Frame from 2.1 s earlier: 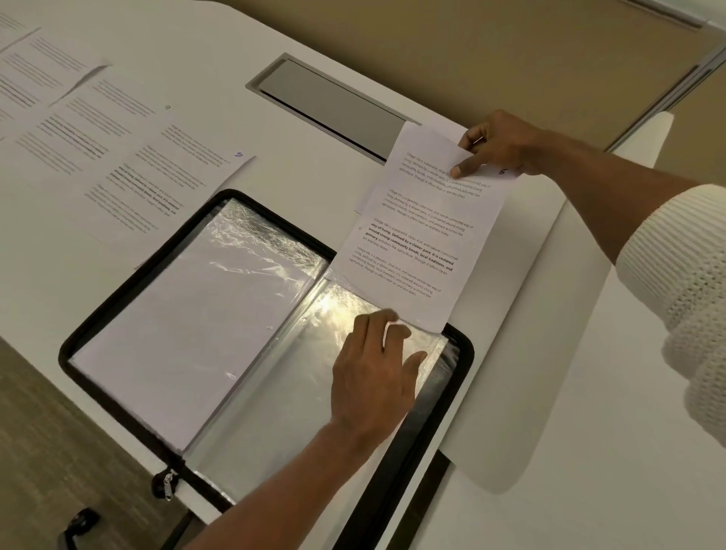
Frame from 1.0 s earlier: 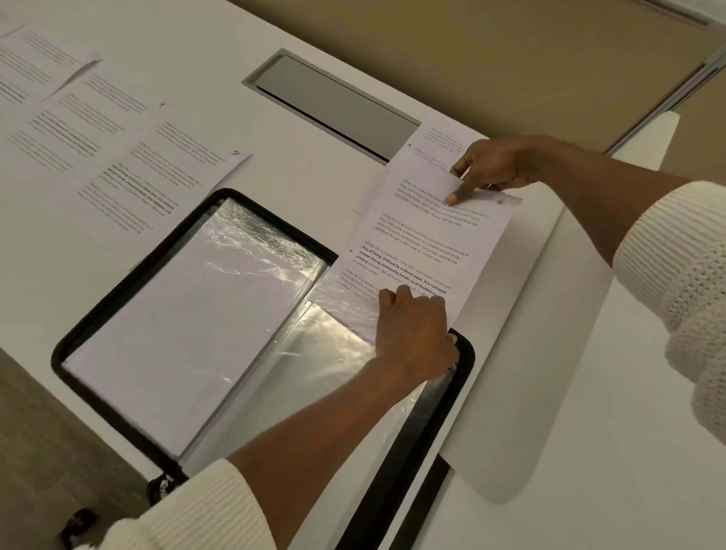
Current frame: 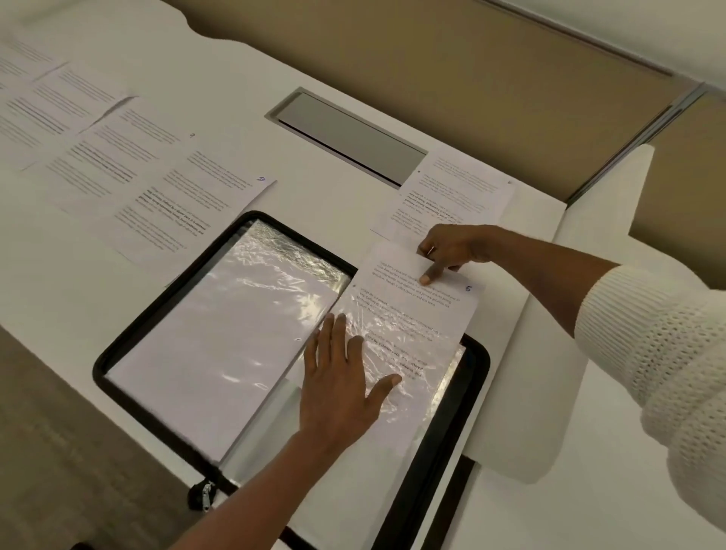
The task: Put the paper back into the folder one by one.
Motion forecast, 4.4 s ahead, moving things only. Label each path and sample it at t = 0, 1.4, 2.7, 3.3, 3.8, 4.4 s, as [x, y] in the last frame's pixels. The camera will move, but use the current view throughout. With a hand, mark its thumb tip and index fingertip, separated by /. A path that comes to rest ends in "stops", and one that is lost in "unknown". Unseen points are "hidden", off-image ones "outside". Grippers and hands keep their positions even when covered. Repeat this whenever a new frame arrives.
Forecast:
printed sheet numbered 5: [391, 335] [368, 423] [288, 365] [266, 330] [267, 345] [267, 345]
clear plastic sleeve: [346, 420] [346, 420] [238, 375] [235, 331] [219, 337] [219, 337]
left hand: [397, 369]/[360, 336] [388, 409]/[363, 353] [237, 295]/[269, 332] [188, 330]/[173, 304] [213, 338]/[211, 308] [367, 244]/[350, 245]
right hand: [419, 284]/[418, 273] [370, 325]/[393, 322] [279, 373]/[280, 342] [168, 431]/[209, 369] [253, 366]/[266, 354] [445, 263]/[461, 260]

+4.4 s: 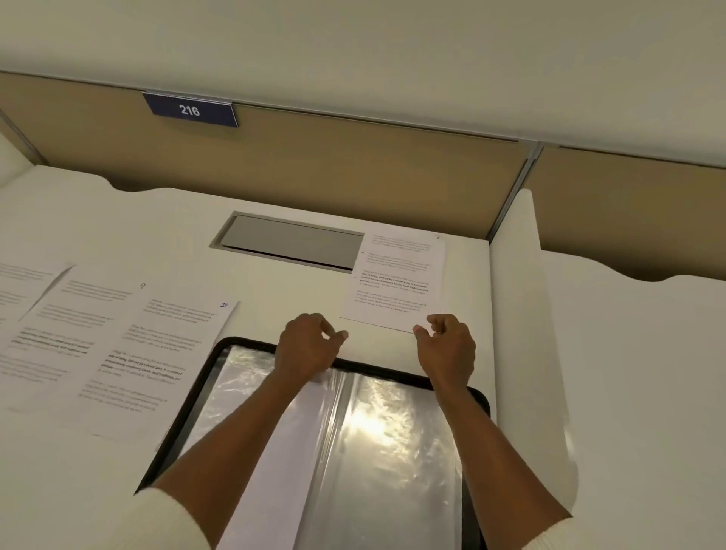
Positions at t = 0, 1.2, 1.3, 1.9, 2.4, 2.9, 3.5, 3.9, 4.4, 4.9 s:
printed sheet numbered 6: [396, 278] [401, 278] [396, 286] [364, 408] [357, 459] [396, 388] [433, 291] [439, 273] [438, 285] [441, 289]
clear plastic sleeve: [391, 471] [391, 471] [391, 471] [391, 471] [391, 471] [391, 471] [391, 471] [391, 471] [364, 500] [365, 501]
left hand: [346, 335]/[330, 341] [365, 288]/[353, 295] [361, 297]/[351, 300] [322, 413]/[320, 397] [295, 463]/[305, 441] [317, 423]/[308, 422] [447, 419]/[404, 413] [439, 408]/[426, 407] [436, 404]/[433, 418] [449, 408]/[434, 429]
right hand: [416, 327]/[429, 320] [415, 313]/[433, 304] [413, 323]/[431, 310] [405, 408]/[423, 392] [420, 397]/[426, 367] [427, 331]/[426, 321] [457, 254]/[455, 244] [455, 235]/[454, 229] [453, 246]/[448, 239] [457, 238]/[452, 237]

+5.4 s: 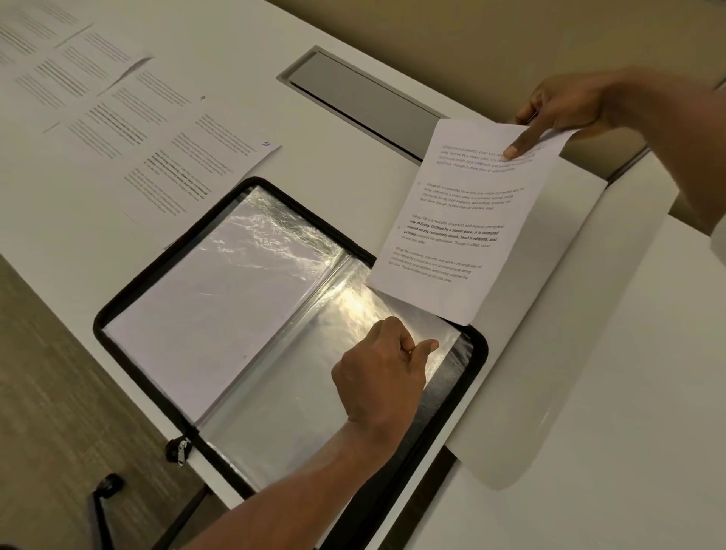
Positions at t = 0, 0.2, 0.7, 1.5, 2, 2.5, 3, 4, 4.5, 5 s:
printed sheet numbered 6: [463, 219] [442, 223] [432, 232] [440, 230] [430, 242] [402, 288] [383, 320] [342, 405] [345, 400] [327, 398]
left hand: [435, 343]/[404, 351] [433, 346]/[402, 354] [426, 357]/[401, 358] [452, 400]/[398, 316] [461, 426]/[428, 336] [461, 422]/[428, 338] [390, 390]/[346, 327] [358, 391]/[342, 329] [348, 393]/[344, 341] [303, 383]/[305, 363]
right hand: [510, 161]/[510, 158] [488, 172]/[487, 166] [484, 182]/[486, 177] [486, 183]/[486, 172] [470, 193]/[469, 187] [442, 250]/[436, 240] [417, 244]/[418, 229] [351, 304]/[362, 294] [383, 322]/[407, 317] [324, 379]/[354, 363]

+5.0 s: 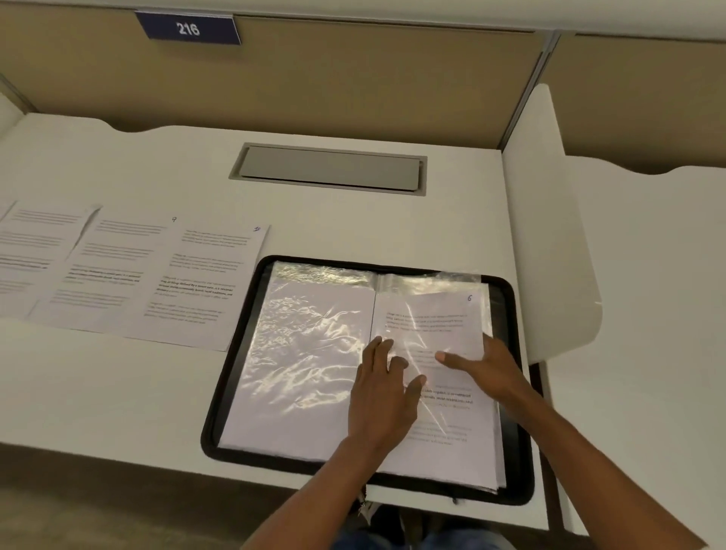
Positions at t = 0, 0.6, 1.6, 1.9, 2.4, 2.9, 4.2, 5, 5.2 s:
printed sheet numbered 6: [429, 386] [337, 374] [310, 358] [313, 337] stops
clear plastic sleeve: [429, 376] [338, 366] [311, 349] [314, 328] stops
left hand: [420, 374]/[405, 364] [330, 335]/[334, 344] [273, 375]/[258, 352] [268, 381]/[256, 352] [84, 409]/[81, 431] outside outside outside outside
right hand: [437, 357]/[442, 338] [339, 393]/[327, 358] [306, 449]/[291, 402] [309, 441]/[297, 408] [170, 419]/[176, 409] outside outside outside outside

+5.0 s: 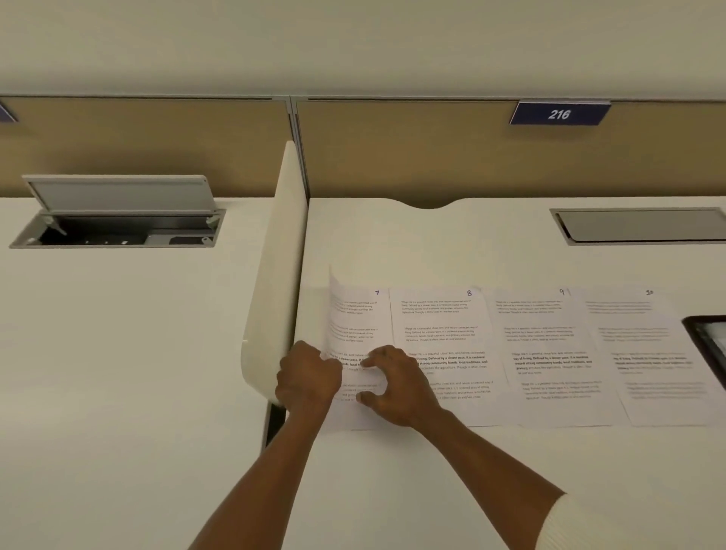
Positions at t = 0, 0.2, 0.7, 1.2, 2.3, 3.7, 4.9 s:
printed sheet numbered 7: [355, 354] [355, 337] [395, 325] [541, 409] outside outside outside
left hand: [326, 364]/[319, 365] [334, 339]/[322, 343] [375, 347]/[360, 342] [511, 387]/[505, 387] outside outside outside
right hand: [357, 395]/[364, 364] [357, 374]/[370, 348] [426, 351]/[431, 337] [611, 456]/[609, 435] outside outside outside

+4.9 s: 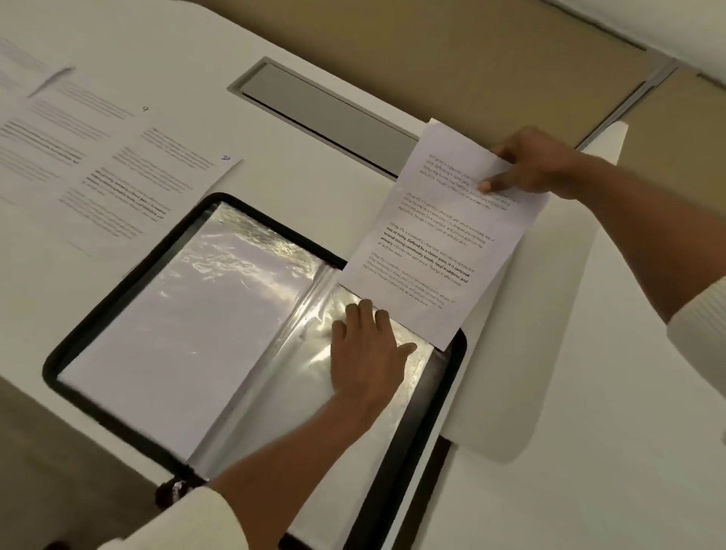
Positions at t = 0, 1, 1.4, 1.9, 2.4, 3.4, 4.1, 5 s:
printed sheet numbered 7: [442, 235] [461, 208] [450, 208] [436, 218] [398, 237] [406, 247] [401, 251] [390, 284]
clear plastic sleeve: [315, 403] [324, 391] stops
left hand: [412, 342]/[376, 321] [409, 330]/[396, 346] [413, 335]/[390, 347] [420, 339]/[396, 349] [421, 346]/[398, 349] [432, 343]/[398, 347] [454, 366]/[415, 308] [435, 342]/[433, 304]
right hand: [481, 195]/[491, 187] [498, 155]/[490, 144] [481, 154]/[473, 148] [467, 162]/[461, 158] [442, 185]/[433, 173] [440, 196]/[433, 184] [437, 214]/[431, 206] [433, 248]/[423, 241]

